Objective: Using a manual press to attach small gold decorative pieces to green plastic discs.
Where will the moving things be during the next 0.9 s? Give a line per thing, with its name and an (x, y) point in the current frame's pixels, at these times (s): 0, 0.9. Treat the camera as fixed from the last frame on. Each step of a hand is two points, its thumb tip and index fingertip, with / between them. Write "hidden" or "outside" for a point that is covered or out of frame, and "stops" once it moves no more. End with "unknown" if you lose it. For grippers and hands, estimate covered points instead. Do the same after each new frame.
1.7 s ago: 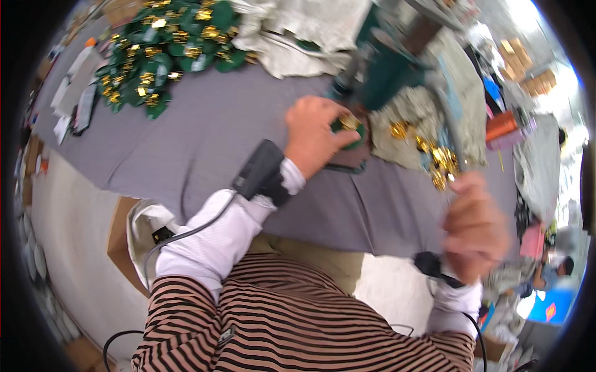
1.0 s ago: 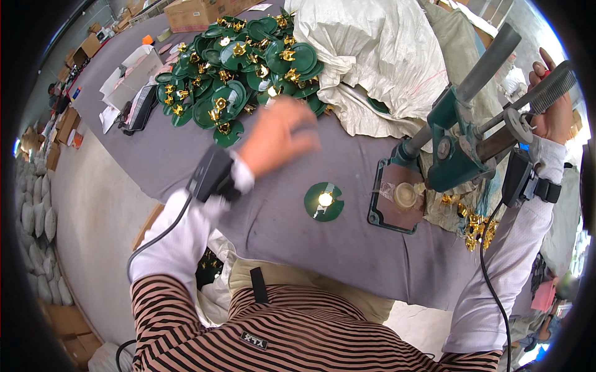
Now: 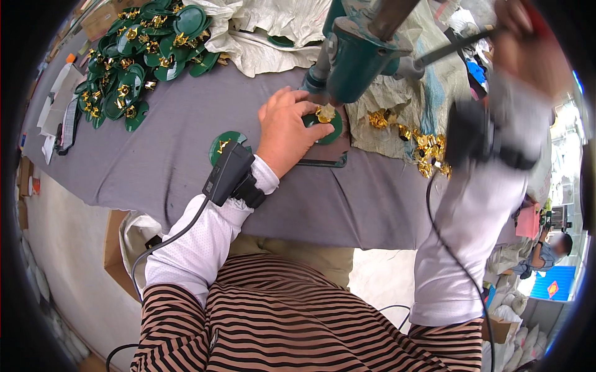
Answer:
metal press lever with red knob: (470, 40) (460, 23)
green disc with gold ornament: (323, 124) (248, 135)
left hand: (323, 127)/(311, 110) (259, 121)/(253, 102)

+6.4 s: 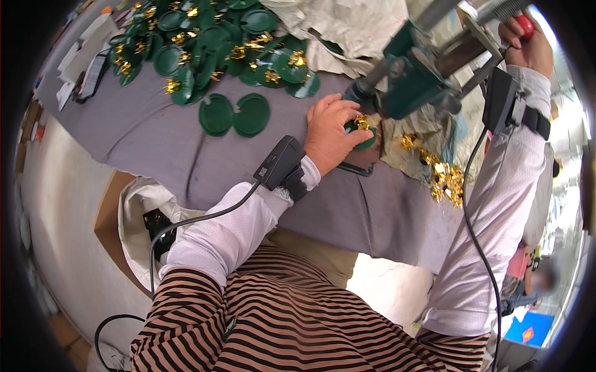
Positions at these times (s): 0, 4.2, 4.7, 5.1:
metal press lever with red knob: (492, 63) hidden (468, 158) (503, 101)
green disc with gold ornament: hidden (342, 132) (368, 133) (363, 132)
left hand: (364, 137)/(355, 119) (345, 139)/(343, 114) (367, 134)/(365, 104) (361, 133)/(359, 106)

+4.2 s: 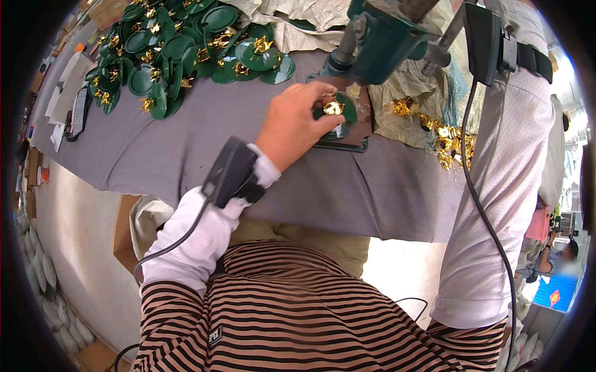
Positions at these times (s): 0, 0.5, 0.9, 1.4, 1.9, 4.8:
metal press lever with red knob: hidden (481, 126) (513, 55) (484, 24) (478, 22) (513, 63)
green disc with gold ornament: (334, 112) (366, 109) (360, 109) (260, 133) (260, 133) hidden
green disc with gold ornament: (258, 51) (258, 51) (258, 51) (258, 51) (360, 111) hidden
left hand: (343, 118)/(337, 92) (368, 111)/(361, 78) (362, 110)/(355, 81) (277, 82)/(272, 54) (357, 112)/(352, 78) (357, 107)/(353, 68)

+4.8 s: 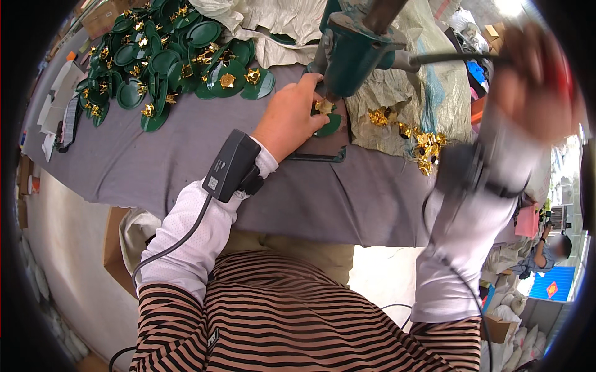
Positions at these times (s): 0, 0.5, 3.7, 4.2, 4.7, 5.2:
metal press lever with red knob: (473, 58) (484, 60) (452, 25) (458, 35) (467, 53) (481, 88)
green disc with gold ornament: (154, 114) (154, 114) (158, 120) (295, 129) (325, 118) (330, 118)
left hand: (325, 118)/(318, 80) (327, 119)/(323, 79) (161, 119)/(153, 109) (291, 132)/(288, 111) (325, 119)/(318, 89) (327, 120)/(323, 93)

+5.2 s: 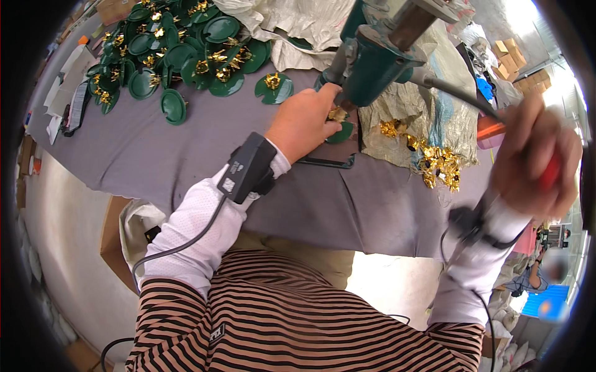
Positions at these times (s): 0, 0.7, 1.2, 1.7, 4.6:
metal press lever with red knob: (484, 107) (462, 40) (445, 37) (477, 69) hidden
green disc with gold ornament: (339, 126) (243, 150) (243, 150) (243, 150) hidden
green disc with gold ornament: (173, 106) (172, 104) (225, 120) (341, 127) hidden
green disc with gold ornament: (274, 88) (274, 88) (274, 88) (274, 88) (334, 125)
left hand: (335, 128)/(333, 100) (186, 105)/(176, 89) (236, 129)/(228, 110) (339, 132)/(330, 110) (333, 126)/(322, 101)

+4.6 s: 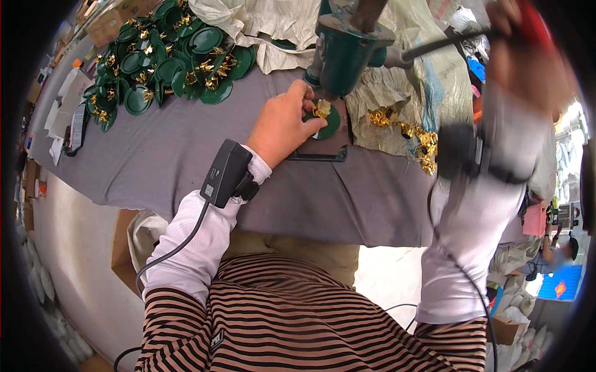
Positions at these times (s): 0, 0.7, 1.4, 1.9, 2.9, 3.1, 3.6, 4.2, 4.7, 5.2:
metal press lever with red knob: hidden (429, 10) (427, 5) (426, 5) (426, 0) (426, 9) (428, 5) (428, 9) (425, 4) (413, 122)
green disc with gold ornament: (322, 119) (302, 119) (227, 149) (227, 149) (227, 149) (227, 149) (144, 244) hidden hidden hidden
green disc with gold ornament: hidden hidden (202, 66) (322, 123) (286, 119) hidden hidden hidden hidden hidden
green disc with gold ornament: hidden hidden hidden hidden hidden hidden hidden (185, 82) (322, 123) (321, 121)
left hand: (322, 120)/(308, 97) (303, 122)/(291, 93) (203, 71)/(199, 61) (324, 128)/(315, 110) (288, 118)/(276, 97) (223, 146)/(220, 128) (146, 241)/(143, 226) (190, 92)/(181, 80) (324, 127)/(315, 108) (325, 128)/(316, 106)

